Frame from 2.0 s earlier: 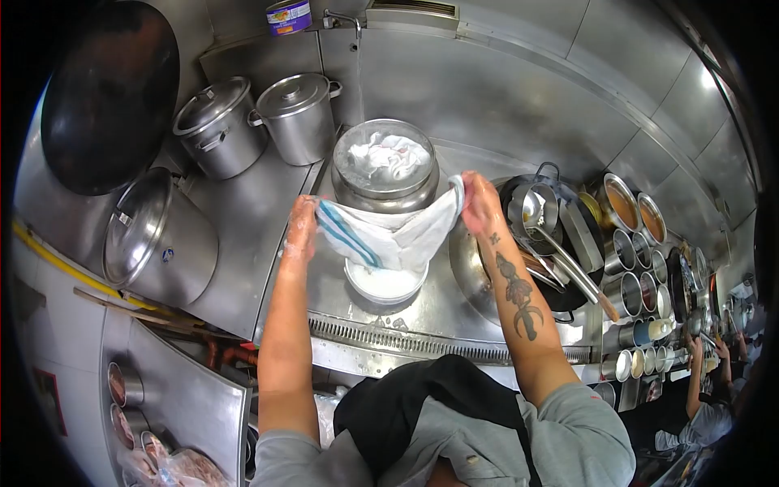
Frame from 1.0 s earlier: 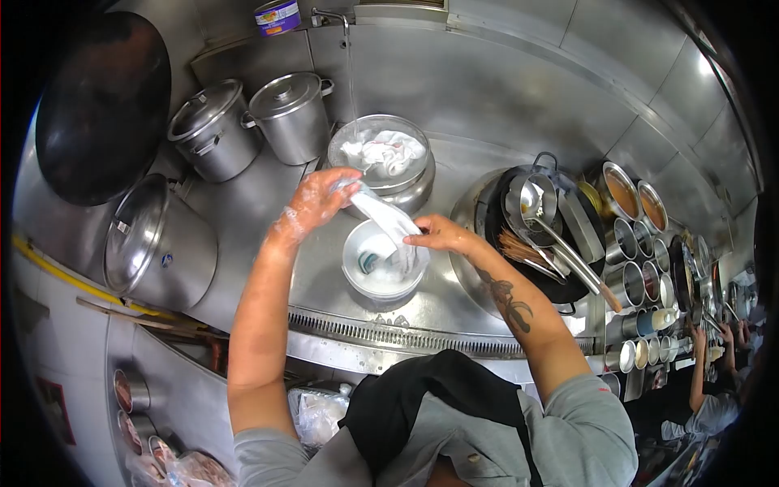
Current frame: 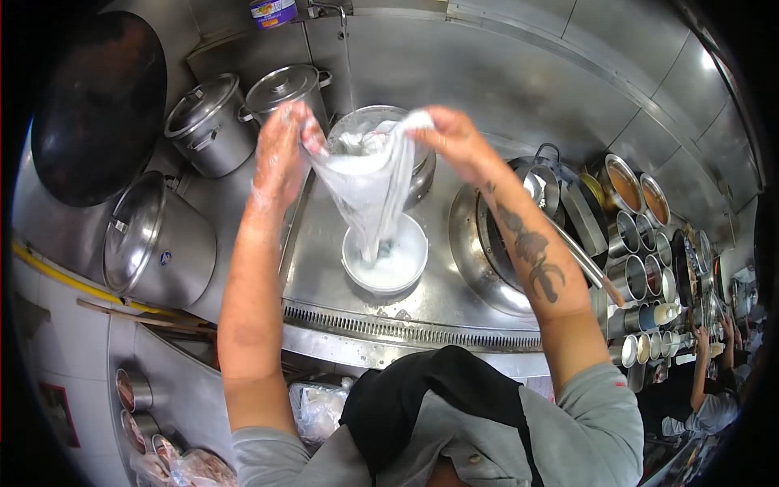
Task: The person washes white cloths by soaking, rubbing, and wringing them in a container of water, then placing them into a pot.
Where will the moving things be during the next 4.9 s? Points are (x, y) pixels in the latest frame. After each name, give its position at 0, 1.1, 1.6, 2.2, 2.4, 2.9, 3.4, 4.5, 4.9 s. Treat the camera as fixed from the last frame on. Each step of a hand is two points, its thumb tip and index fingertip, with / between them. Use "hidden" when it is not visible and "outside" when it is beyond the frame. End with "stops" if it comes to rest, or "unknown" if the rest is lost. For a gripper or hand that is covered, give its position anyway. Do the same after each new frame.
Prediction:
white cloth with blue stripes: (368, 192) (372, 168) (388, 227) (384, 196) (337, 191) (366, 237) (369, 209) (392, 244) (383, 196)
left hand: (302, 107)/(312, 117) (343, 165)/(339, 160) (371, 209)/(370, 202) (375, 149)/(381, 146) (277, 150)/(297, 139) (344, 222)/(354, 219) (349, 173)/(368, 175) (385, 261)/(383, 260) (369, 162)/(381, 164)
right hand: (411, 134)/(404, 126) (385, 85)/(374, 78) (385, 203)/(373, 194) (371, 232)/(372, 204) (401, 211)/(393, 207) (379, 250)/(376, 228) (381, 251)/(379, 225) (403, 252)/(400, 234) (391, 235)/(389, 217)

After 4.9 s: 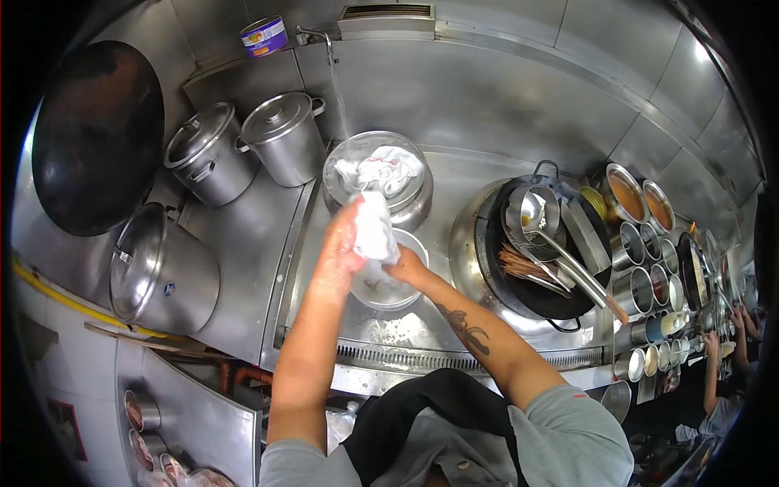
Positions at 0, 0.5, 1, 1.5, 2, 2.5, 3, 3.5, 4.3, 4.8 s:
white cloth with blue stripes: (375, 230) (367, 253) (376, 243) (372, 250) (370, 243) (385, 246) (378, 266) (360, 227) (379, 256) (405, 260)
left hand: (355, 201)/(369, 201) (360, 245)/(371, 237) (360, 210)/(371, 210) (358, 245)/(373, 241) (371, 210)/(376, 214) (337, 242)/(356, 242) (354, 248)/(344, 250) (342, 189)/(354, 192) (363, 241)/(362, 241) (396, 275)/(393, 274)
right hand: (387, 266)/(383, 249) (370, 255)/(365, 242) (382, 275)/(379, 247) (374, 252)/(371, 242) (377, 274)/(375, 233) (419, 216)/(400, 214) (404, 268)/(396, 245) (378, 264)/(378, 247) (402, 275)/(392, 254) (419, 265)/(410, 237)

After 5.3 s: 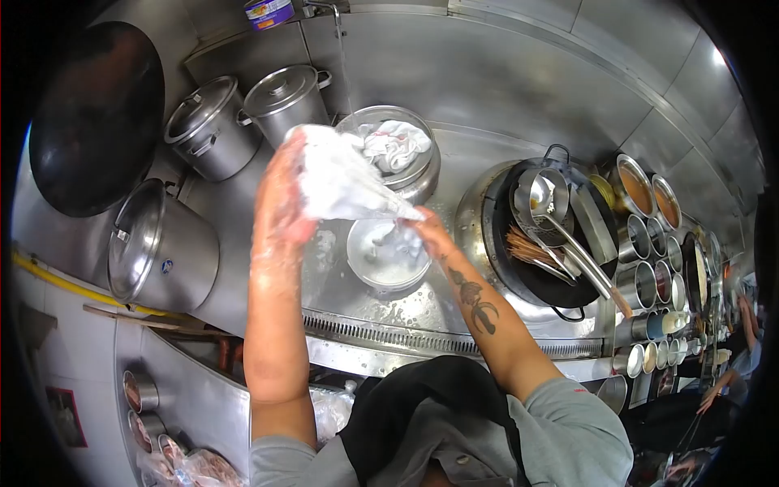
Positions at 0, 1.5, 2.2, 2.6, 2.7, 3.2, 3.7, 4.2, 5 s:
white cloth with blue stripes: (347, 189) (386, 203) (367, 250) (395, 239) (395, 241) (388, 206) (388, 212) (374, 231) (365, 238)
left hand: (301, 140)/(324, 142) (370, 162)/(383, 164) (367, 234)/(377, 228) (392, 255)/(389, 251) (395, 261)/(393, 259) (376, 173)/(385, 176) (346, 216)/(363, 213) (353, 207)/(360, 205) (377, 224)/(378, 217)
right hand: (404, 216)/(400, 209) (387, 241)/(385, 222) (374, 252)/(378, 237) (409, 261)/(401, 243) (408, 259)/(401, 242) (383, 243)/(384, 215) (415, 184)/(392, 184) (398, 244)/(392, 214) (373, 234)/(369, 217)

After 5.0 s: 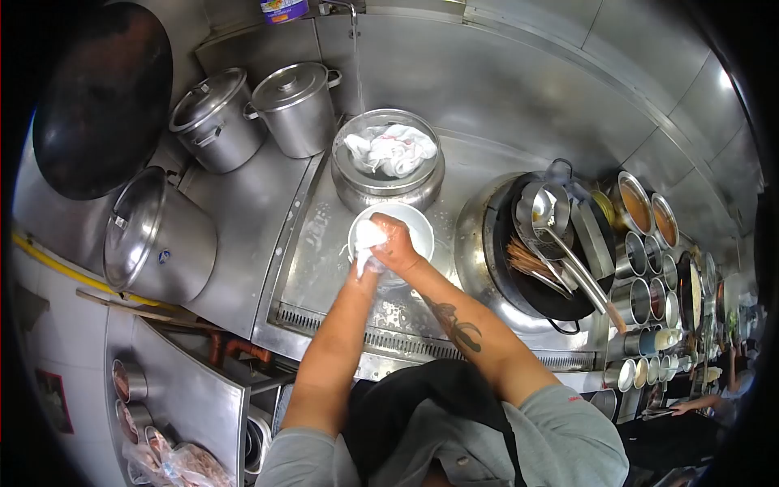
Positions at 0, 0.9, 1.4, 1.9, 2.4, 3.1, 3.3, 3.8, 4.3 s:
white cloth with blue stripes: (368, 241) (350, 189) (357, 248) (379, 234) (369, 200) (378, 241) (388, 217) (392, 220) (379, 238)
left hand: (380, 228)/(382, 221) (297, 151)/(320, 145) (370, 234)/(371, 225) (373, 203)/(380, 205) (294, 187)/(321, 176) (358, 211)/(355, 209) (373, 186)/(383, 184) (344, 214)/(363, 216) (360, 215)/(366, 216)
right hand: (378, 237)/(374, 221) (420, 214)/(410, 210) (361, 245)/(360, 232) (394, 255)/(388, 219) (438, 189)/(416, 184) (406, 259)/(399, 228) (385, 251)/(383, 219) (428, 190)/(398, 193) (399, 257)/(394, 232)

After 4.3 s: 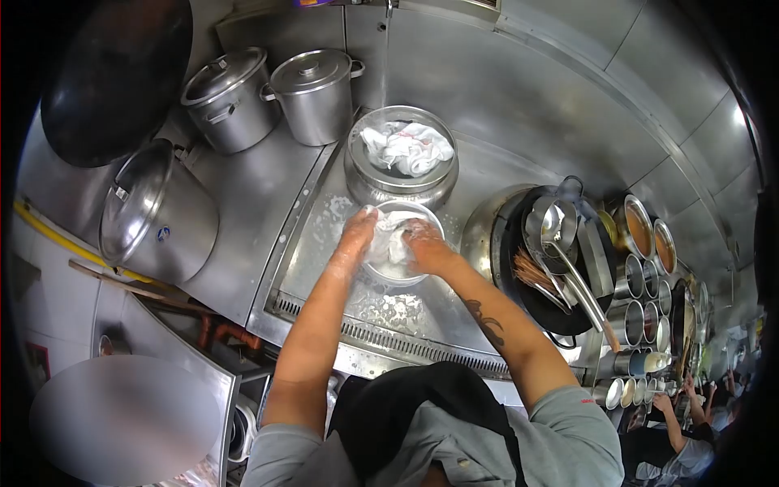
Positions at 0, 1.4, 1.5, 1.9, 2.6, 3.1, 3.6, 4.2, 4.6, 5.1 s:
white cloth with blue stripes: (391, 236) (389, 234) (394, 232) (372, 186) (389, 233) (376, 186) (372, 248) (413, 203) (403, 234) (396, 246)
left hand: (375, 211)/(380, 212) (372, 203)/(378, 204) (386, 201)/(393, 200) (317, 144)/(347, 139) (372, 203)/(371, 206) (343, 144)/(365, 139) (373, 223)/(383, 218) (411, 171)/(414, 165) (379, 230)/(365, 211) (369, 236)/(360, 217)
right hand: (409, 257)/(406, 231) (414, 259)/(408, 225) (409, 258)/(404, 220) (452, 208)/(434, 202) (409, 254)/(408, 224) (425, 221)/(420, 217) (382, 248)/(382, 229) (409, 240)/(411, 227) (410, 219)/(410, 200) (403, 238)/(402, 224)

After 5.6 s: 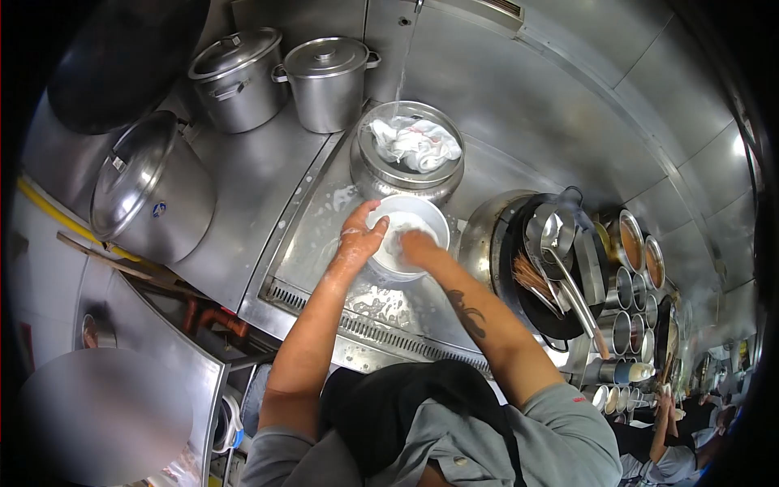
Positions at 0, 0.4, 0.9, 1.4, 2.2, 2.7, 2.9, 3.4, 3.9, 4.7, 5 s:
white cloth with blue stripes: (400, 237) (413, 223) (456, 193) (428, 218) (422, 219) (425, 217) (424, 222) (423, 218) (435, 211) (419, 218) (427, 186)
left hand: (384, 220)/(376, 203) (388, 204)/(370, 172) (445, 221)/(442, 195) (440, 208)/(441, 183) (387, 182)/(402, 189) (434, 185)/(456, 172) (445, 198)/(449, 181) (417, 166)/(442, 175) (471, 196)/(478, 175) (414, 178)/(417, 178) (402, 230)/(400, 231)
right hand: (404, 253)/(405, 246) (428, 205)/(422, 181) (497, 183)/(497, 161) (455, 173)/(430, 179) (424, 215)/(409, 213) (433, 217)/(405, 213) (418, 227)/(407, 225) (423, 230)/(404, 229) (419, 233)/(410, 222) (399, 231)/(414, 217) (423, 196)/(432, 188)

